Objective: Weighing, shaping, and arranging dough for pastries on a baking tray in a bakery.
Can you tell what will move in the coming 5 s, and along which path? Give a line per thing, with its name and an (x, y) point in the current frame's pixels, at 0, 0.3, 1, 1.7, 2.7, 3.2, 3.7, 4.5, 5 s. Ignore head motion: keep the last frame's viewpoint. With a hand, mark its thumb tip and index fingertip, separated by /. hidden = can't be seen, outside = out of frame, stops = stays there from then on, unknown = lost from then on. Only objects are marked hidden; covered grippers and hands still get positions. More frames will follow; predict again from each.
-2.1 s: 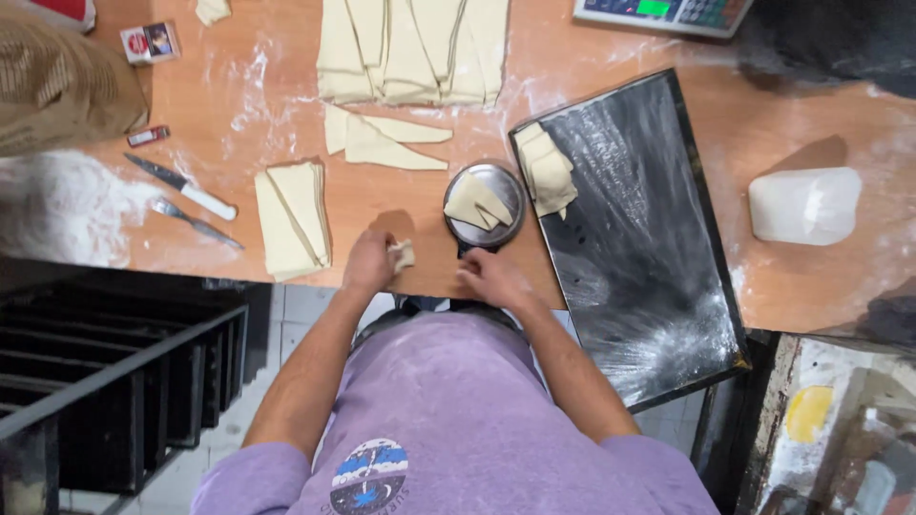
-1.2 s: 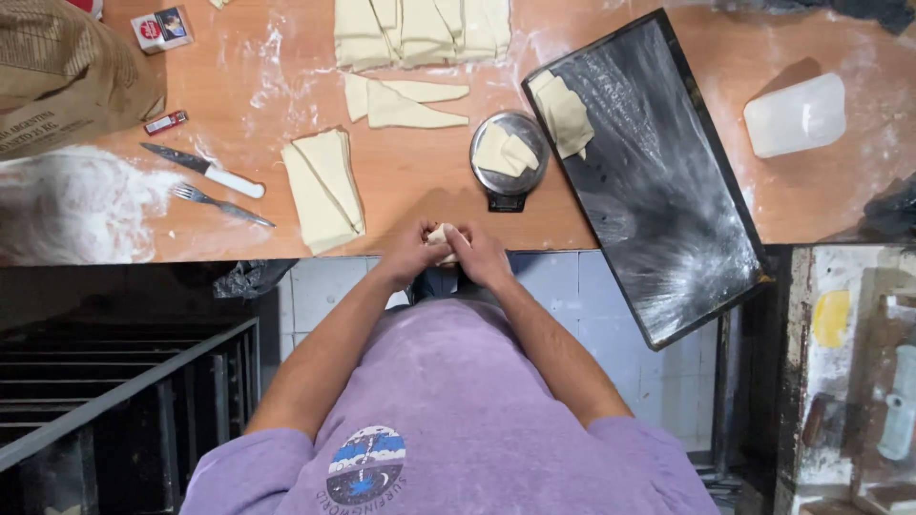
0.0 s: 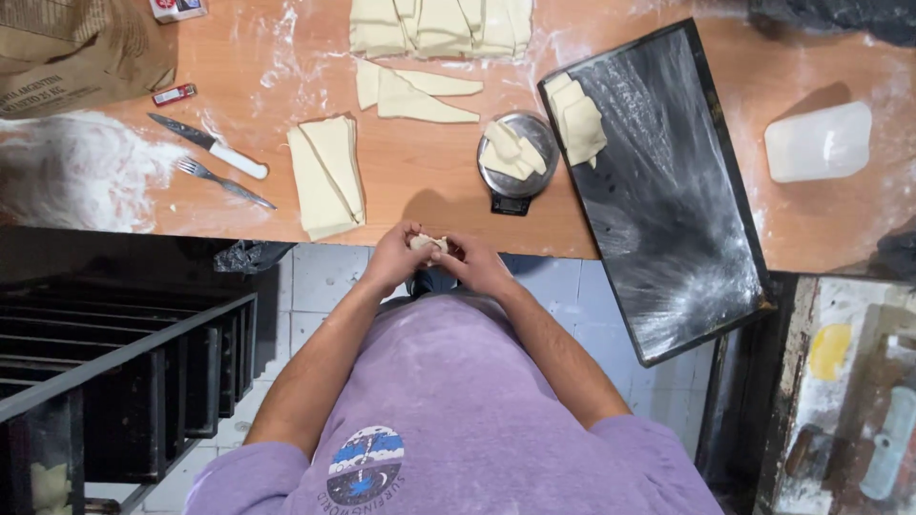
dough triangle: (511, 154) (511, 154) (511, 154) (504, 139) (471, 137) (471, 159) (478, 158) (485, 156) (479, 162)
dough scrap: (426, 245) (436, 246) (439, 248) (392, 212) stops
left hand: (433, 246)/(427, 233) (436, 247)/(435, 240) (454, 255)/(445, 248) (463, 145)/(471, 121) (468, 191)/(482, 162) (466, 182)/(472, 165) (413, 192)/(413, 179) (427, 177)/(427, 163) (417, 164)/(416, 144)
right hand: (434, 259)/(431, 246) (442, 254)/(446, 243) (452, 266)/(457, 249) (506, 176)/(513, 148) (482, 174)/(486, 166) (485, 220)/(488, 224) (511, 203)/(523, 184) (508, 182)/(522, 165) (523, 147)/(531, 133)

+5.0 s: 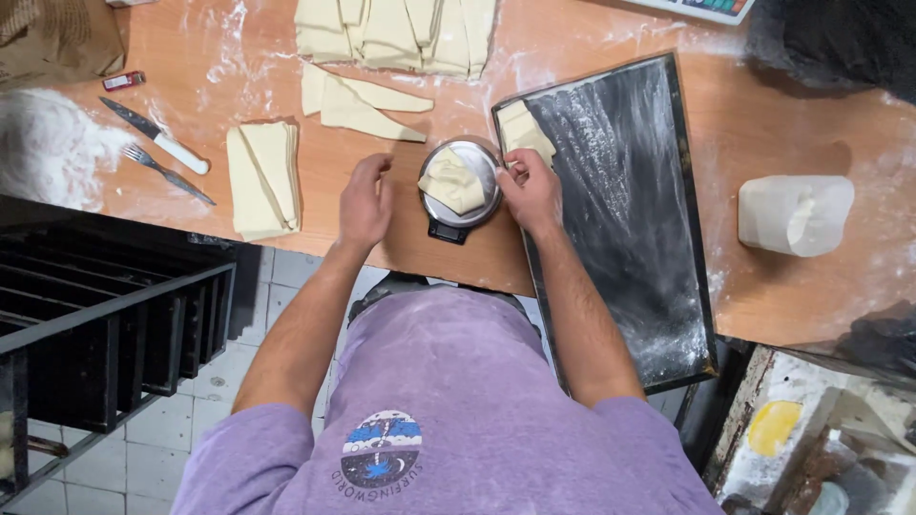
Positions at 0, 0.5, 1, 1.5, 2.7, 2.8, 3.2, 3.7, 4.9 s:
dough triangle: (452, 182) (443, 175) (452, 166) (497, 202) (562, 171) (579, 199) stops
dough triangle: hidden hidden hidden hidden hidden hidden (327, 177) (286, 195) (474, 218)
left hand: (385, 178)/(387, 157) (423, 146)/(437, 121) (442, 161)/(464, 130) (468, 195)/(474, 169) (499, 214)/(505, 195) (453, 237)/(457, 223) (318, 260)/(318, 249) (259, 221)/(253, 208) (457, 162)/(438, 172)
right hand: (499, 172)/(510, 159) (452, 164)/(460, 147) (452, 181)/(461, 148) (541, 209)/(547, 202) (548, 199)/(567, 181) (503, 189)/(518, 173) (326, 148)/(327, 120) (298, 249)/(293, 221) (514, 243)/(514, 249)

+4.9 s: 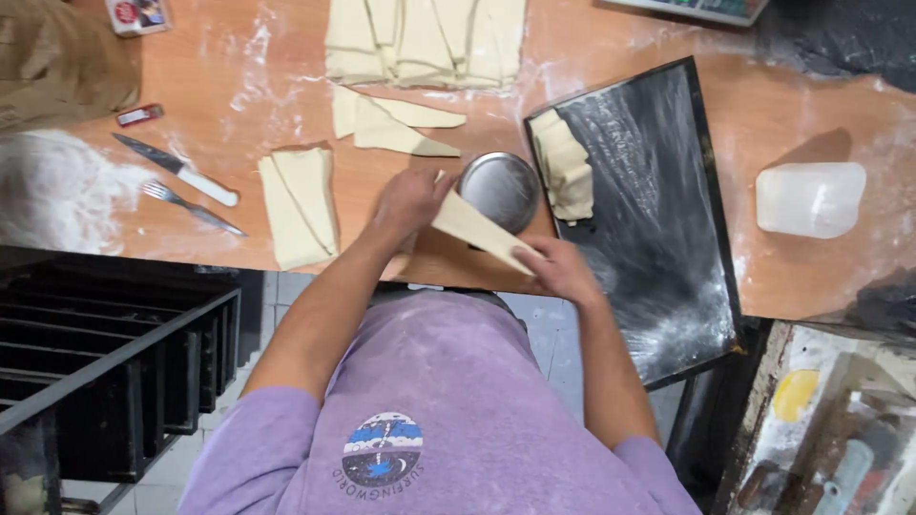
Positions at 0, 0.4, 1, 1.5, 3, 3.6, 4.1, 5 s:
dough scrap: (398, 237) (398, 237) (422, 246) hidden hidden hidden hidden hidden
dough triangle: (475, 229) (494, 198) (509, 193) (524, 206) (508, 203) (501, 215) (514, 211) (520, 238)
left hand: (455, 177)/(437, 186) (462, 185)/(456, 174) (412, 243)/(412, 236) (429, 236)/(444, 219) (442, 257)/(446, 251) (483, 213)/(479, 205) (493, 231)/(503, 200) (503, 236)/(491, 221)
right hand: (516, 250)/(516, 256) (525, 220)/(527, 220) (439, 262)/(447, 237) (514, 231)/(518, 221) (523, 254)/(534, 236) (531, 254)/(540, 243) (546, 255)/(551, 241) (568, 265)/(568, 256)

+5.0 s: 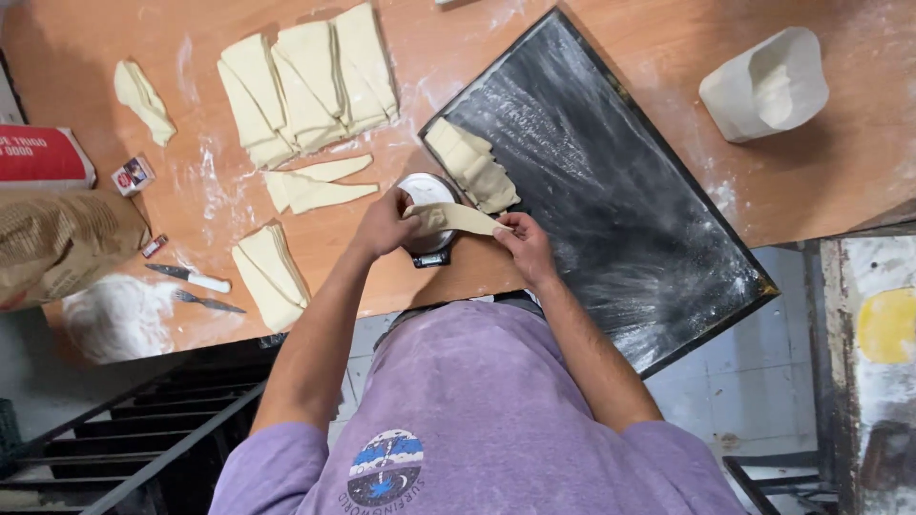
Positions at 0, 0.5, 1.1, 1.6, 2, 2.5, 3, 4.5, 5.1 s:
dough triangle: (451, 217) (512, 226) (489, 181) (540, 194) stops
dough triangle: hidden hidden hidden (283, 258) (282, 259) (293, 272) (328, 266) (450, 195) (450, 195)
narrow dough triangle: (321, 193) (321, 193) (321, 193) (321, 193) (321, 193) (321, 193) (321, 193) (307, 196) (365, 276)
tiny dough bit: (356, 243) (356, 243) (356, 243) (356, 243) (356, 243) (356, 243) hidden (330, 277) hidden
left hand: (418, 220)/(408, 209) (487, 195)/(506, 200) (455, 187)/(448, 172) (299, 305)/(297, 299) (251, 346)/(252, 340) (260, 319)/(254, 308) (273, 261)/(297, 258) (340, 277)/(334, 263) (379, 286)/(384, 270)
right hand: (497, 230)/(498, 221) (532, 222)/(529, 205) (494, 204)/(499, 177) (296, 275)/(294, 263) (288, 299)/(289, 289) (280, 259)/(284, 250) (307, 262)/(308, 233) (349, 197)/(349, 175) (373, 282)/(367, 261)

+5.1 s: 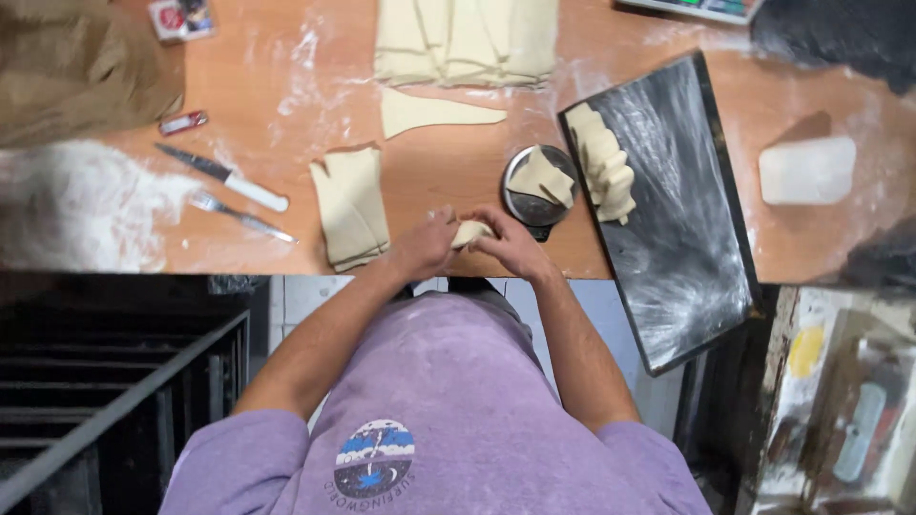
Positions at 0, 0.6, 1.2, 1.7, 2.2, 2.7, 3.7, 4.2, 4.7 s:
dough triangle: (541, 177) (541, 177) (541, 177) (541, 177) (541, 177) (541, 177) (509, 179) (515, 186) (527, 197)
narrow dough triangle: (469, 233) (463, 254) (470, 274) (449, 266) (477, 279) (491, 287) (444, 219) (403, 229) (403, 229)
left hand: (454, 246)/(460, 231) (476, 246)/(479, 230) (485, 256)/(474, 253) (459, 255)/(450, 249) (489, 278)/(489, 265) (496, 285)/(496, 271) (443, 209)/(434, 186) (508, 204)/(507, 194) (497, 191)/(509, 174)
right hand: (474, 240)/(467, 218) (553, 179)/(562, 161) (492, 196)/(485, 177) (538, 169)/(543, 157) (478, 272)/(471, 261) (508, 286)/(496, 273) (531, 211)/(544, 196) (545, 218)/(554, 214) (563, 238)/(569, 218)

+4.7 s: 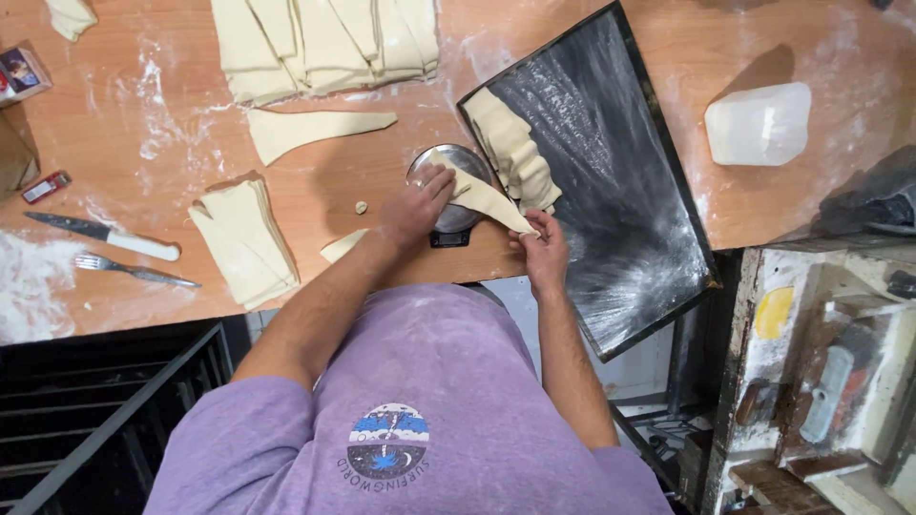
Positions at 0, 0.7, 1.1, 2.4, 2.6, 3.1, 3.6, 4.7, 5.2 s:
dough triangle: (479, 197) (490, 186) (566, 236) (504, 229) stops
narrow dough triangle: (341, 246) (341, 246) (341, 246) (341, 246) (341, 246) (341, 246) (341, 246) (341, 246) (314, 252)
dough triangle: hidden hidden hidden (238, 249) (227, 242) (222, 248) (214, 264) (415, 209) (393, 195)
left hand: (443, 198)/(453, 179) (447, 162)/(448, 144) (537, 217)/(542, 216) (267, 304)/(248, 285) (247, 281)/(241, 267) (251, 292)/(243, 283) (202, 276)/(210, 267) (374, 173)/(356, 169) (311, 264)/(287, 232)
right hand: (524, 233)/(529, 211) (521, 228)/(529, 216) (545, 230)/(549, 216) (340, 253)/(341, 242) (260, 289)/(253, 269) (258, 294)/(251, 281) (193, 299)/(173, 247) (473, 235)/(479, 244) (429, 264)/(446, 262)

